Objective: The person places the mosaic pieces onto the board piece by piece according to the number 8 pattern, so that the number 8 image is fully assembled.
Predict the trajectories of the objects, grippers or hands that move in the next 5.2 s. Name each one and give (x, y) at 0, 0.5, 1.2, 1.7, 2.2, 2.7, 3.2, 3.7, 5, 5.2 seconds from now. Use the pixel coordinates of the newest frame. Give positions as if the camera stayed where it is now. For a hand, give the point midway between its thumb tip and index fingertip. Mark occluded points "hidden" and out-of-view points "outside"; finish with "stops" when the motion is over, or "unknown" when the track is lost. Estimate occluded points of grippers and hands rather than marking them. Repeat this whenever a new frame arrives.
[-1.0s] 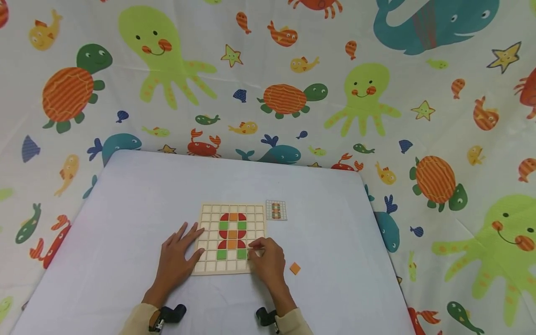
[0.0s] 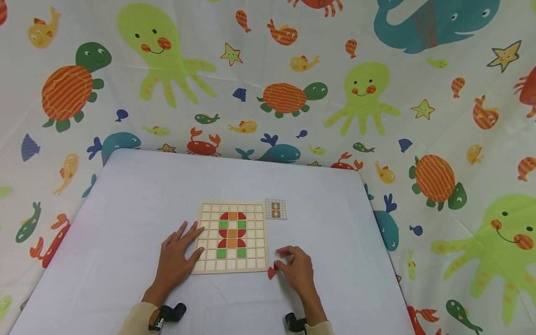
red quarter-circle mosaic tile: (276, 267) (278, 265) (269, 261) (237, 263) (223, 262) stops
orange square mosaic tile: (294, 267) (294, 267) (294, 267) (294, 267) (294, 267) (294, 267) (294, 267) (294, 267) (271, 262) (259, 262)
right hand: (272, 259) (275, 266) (265, 263) (233, 264) (219, 261) (216, 263) (236, 258) (275, 263) (269, 264) (256, 262)

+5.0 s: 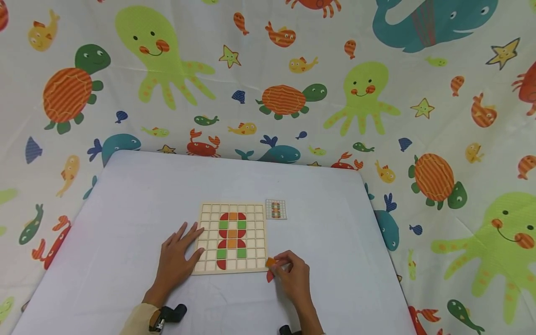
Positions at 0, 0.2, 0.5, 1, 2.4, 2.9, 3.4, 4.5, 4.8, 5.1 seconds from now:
orange square mosaic tile: (271, 262) (258, 262) (242, 264) (233, 264) stops
red quarter-circle mosaic tile: (270, 276) (270, 276) hidden hidden (269, 276) (271, 273) (269, 267) (248, 258) (249, 253) (245, 259)
right hand: (269, 264) (256, 263) (240, 263) (231, 264) (267, 271) (266, 278) (264, 271) (241, 260) (241, 256) (237, 258)

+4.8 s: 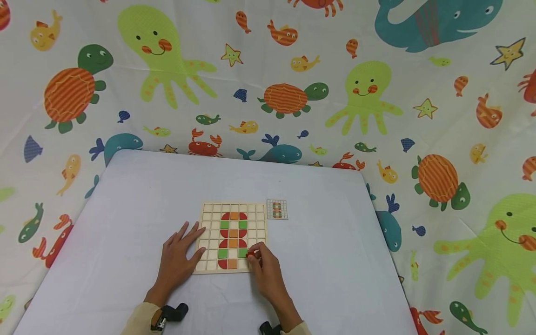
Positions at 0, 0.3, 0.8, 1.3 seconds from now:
red quarter-circle mosaic tile: (250, 253) (246, 259) (245, 262) (242, 263)

